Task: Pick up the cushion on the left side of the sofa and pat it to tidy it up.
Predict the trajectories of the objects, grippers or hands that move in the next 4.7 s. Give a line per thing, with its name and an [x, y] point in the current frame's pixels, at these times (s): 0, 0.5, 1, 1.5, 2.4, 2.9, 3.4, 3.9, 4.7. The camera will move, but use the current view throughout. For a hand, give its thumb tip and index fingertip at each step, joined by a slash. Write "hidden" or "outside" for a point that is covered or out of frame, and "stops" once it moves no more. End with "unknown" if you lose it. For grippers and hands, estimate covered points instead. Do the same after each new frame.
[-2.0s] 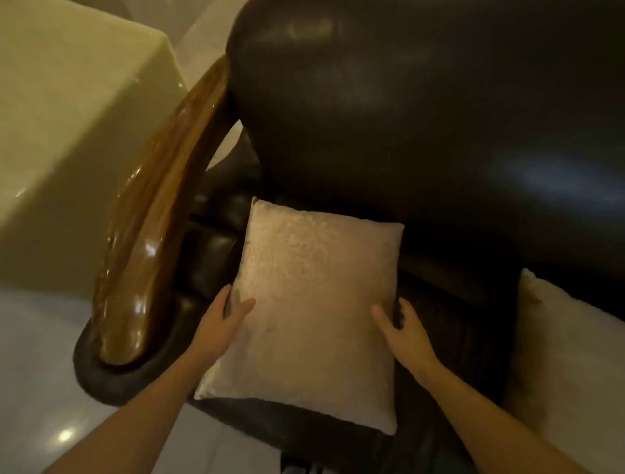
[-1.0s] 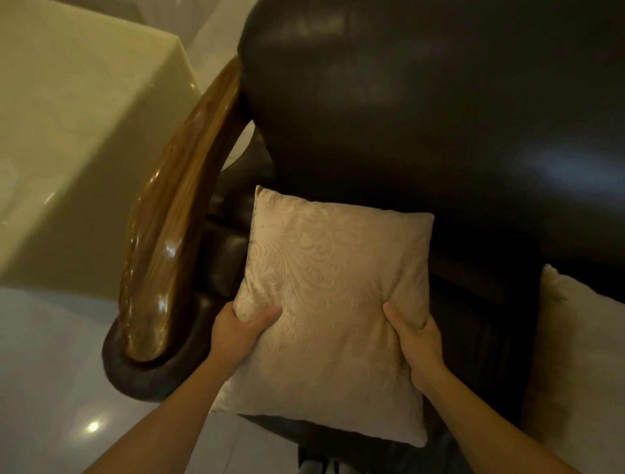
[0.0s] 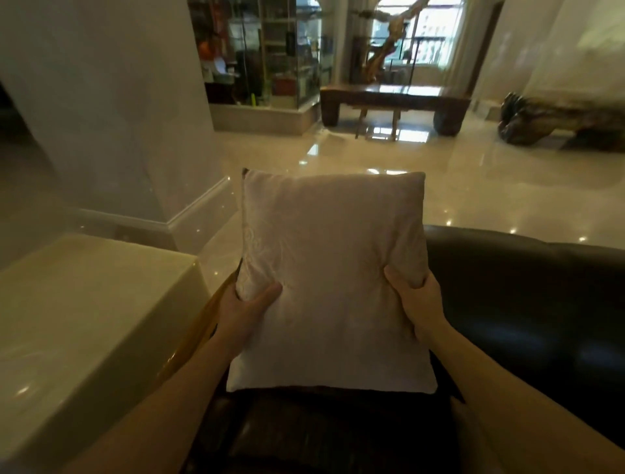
beige embossed cushion: [332, 281] [376, 264] [402, 275] [354, 268] [339, 269] [331, 305] [327, 343] [326, 361] [324, 362]
left hand: [280, 283]/[251, 276] [318, 282]/[298, 285] [311, 222]/[277, 208] [269, 236]/[268, 224] [266, 241]/[268, 236] [282, 286]/[275, 279] [287, 326]/[280, 319] [285, 352]/[274, 339] [309, 365]/[301, 337]
right hand: [386, 266]/[411, 260] [426, 207]/[443, 194] [408, 219]/[415, 182] [331, 193]/[353, 177] [425, 250]/[427, 257] [386, 293]/[396, 297] [374, 338]/[387, 340] [374, 362]/[385, 356] [358, 380]/[370, 353]

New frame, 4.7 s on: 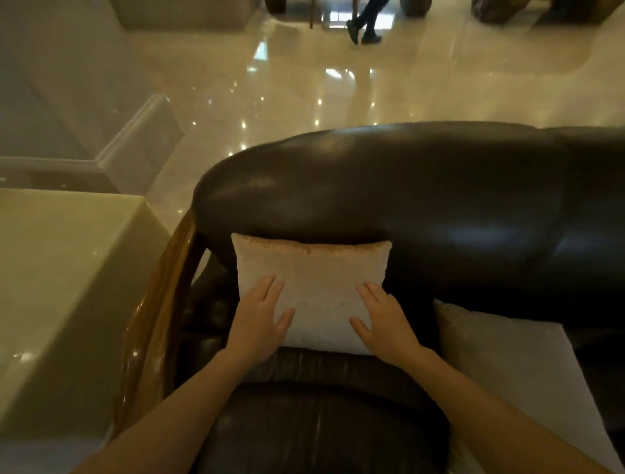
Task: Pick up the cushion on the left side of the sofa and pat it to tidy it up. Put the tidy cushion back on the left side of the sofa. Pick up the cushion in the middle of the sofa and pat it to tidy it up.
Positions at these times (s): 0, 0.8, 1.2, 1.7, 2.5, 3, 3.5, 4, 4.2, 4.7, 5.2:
beige embossed cushion: [522, 386] [522, 386] [522, 386] [522, 386] [522, 386] [553, 409] [616, 404] outside outside outside outside
left hand: [294, 306]/[280, 277] [392, 421]/[371, 359] [519, 434]/[492, 380] [569, 446]/[534, 408] [506, 413]/[465, 391] [499, 438]/[465, 418] [540, 455]/[498, 420] outside/[526, 319] outside/[597, 261] outside outside
right hand: [350, 312]/[359, 281] [464, 436]/[475, 380] [617, 454]/[621, 402] outside outside [596, 444]/[601, 429] outside outside outside outside outside

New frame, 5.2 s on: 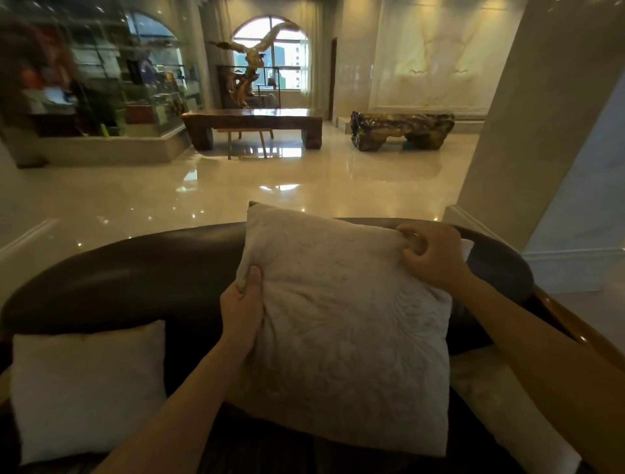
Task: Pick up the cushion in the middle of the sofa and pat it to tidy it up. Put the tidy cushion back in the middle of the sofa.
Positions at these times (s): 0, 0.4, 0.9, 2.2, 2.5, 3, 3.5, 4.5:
beige embossed cushion: [347, 327] [322, 316] [312, 308] [297, 365] [293, 368] stops
left hand: [257, 268]/[266, 294] [239, 269]/[249, 286] [243, 279]/[241, 287] [251, 360]/[244, 356] [280, 366]/[271, 355] [393, 399]/[392, 382] [522, 447]/[509, 423] [535, 391]/[529, 387]
right hand: [403, 249]/[399, 228] [390, 291]/[392, 294] [364, 300]/[373, 283] [341, 352]/[351, 341] [346, 362]/[356, 349] [451, 431]/[452, 400] outside outside/[615, 393]

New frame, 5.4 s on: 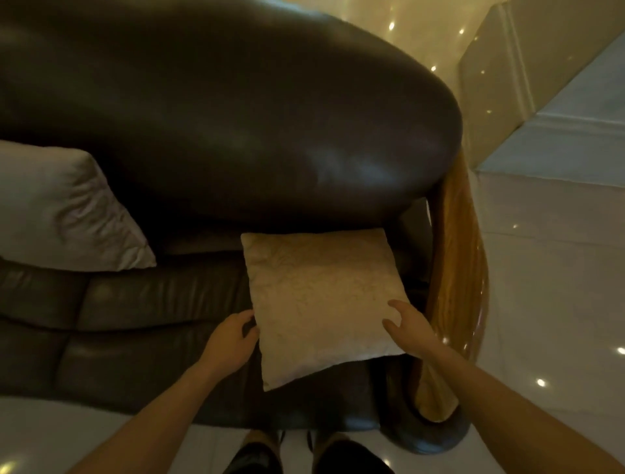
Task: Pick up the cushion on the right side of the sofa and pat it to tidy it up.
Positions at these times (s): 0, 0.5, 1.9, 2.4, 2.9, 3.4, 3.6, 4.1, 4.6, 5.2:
beige embossed cushion: [324, 301] [324, 301] [321, 285] [310, 231] [206, 172] [121, 110] [113, 59] [68, 54] [195, 192] [256, 102]
left hand: [258, 327]/[257, 311] [271, 306]/[261, 297] [253, 292]/[235, 270] [192, 231]/[170, 197] outside outside outside unknown
right hand: [383, 319]/[390, 300] [388, 291]/[397, 279] [378, 280]/[405, 273] [408, 235]/[444, 211] [372, 179]/[426, 152] [369, 45]/[442, 21] outside unknown

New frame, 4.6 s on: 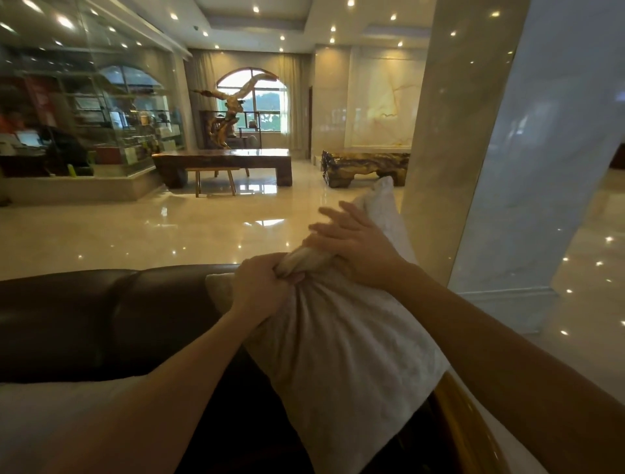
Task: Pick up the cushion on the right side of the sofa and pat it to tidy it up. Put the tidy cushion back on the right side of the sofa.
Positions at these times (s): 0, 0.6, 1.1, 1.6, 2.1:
beige embossed cushion: [342, 332] [325, 309] [314, 325] [311, 361] [318, 387]
left hand: [304, 265]/[297, 258] [253, 303]/[249, 304] [253, 312]/[248, 325] [259, 372]/[253, 360] [267, 401]/[260, 385]
right hand: [325, 253]/[309, 238] [409, 302]/[404, 307] [374, 328]/[382, 321] [365, 374]/[371, 361] [366, 409]/[372, 397]

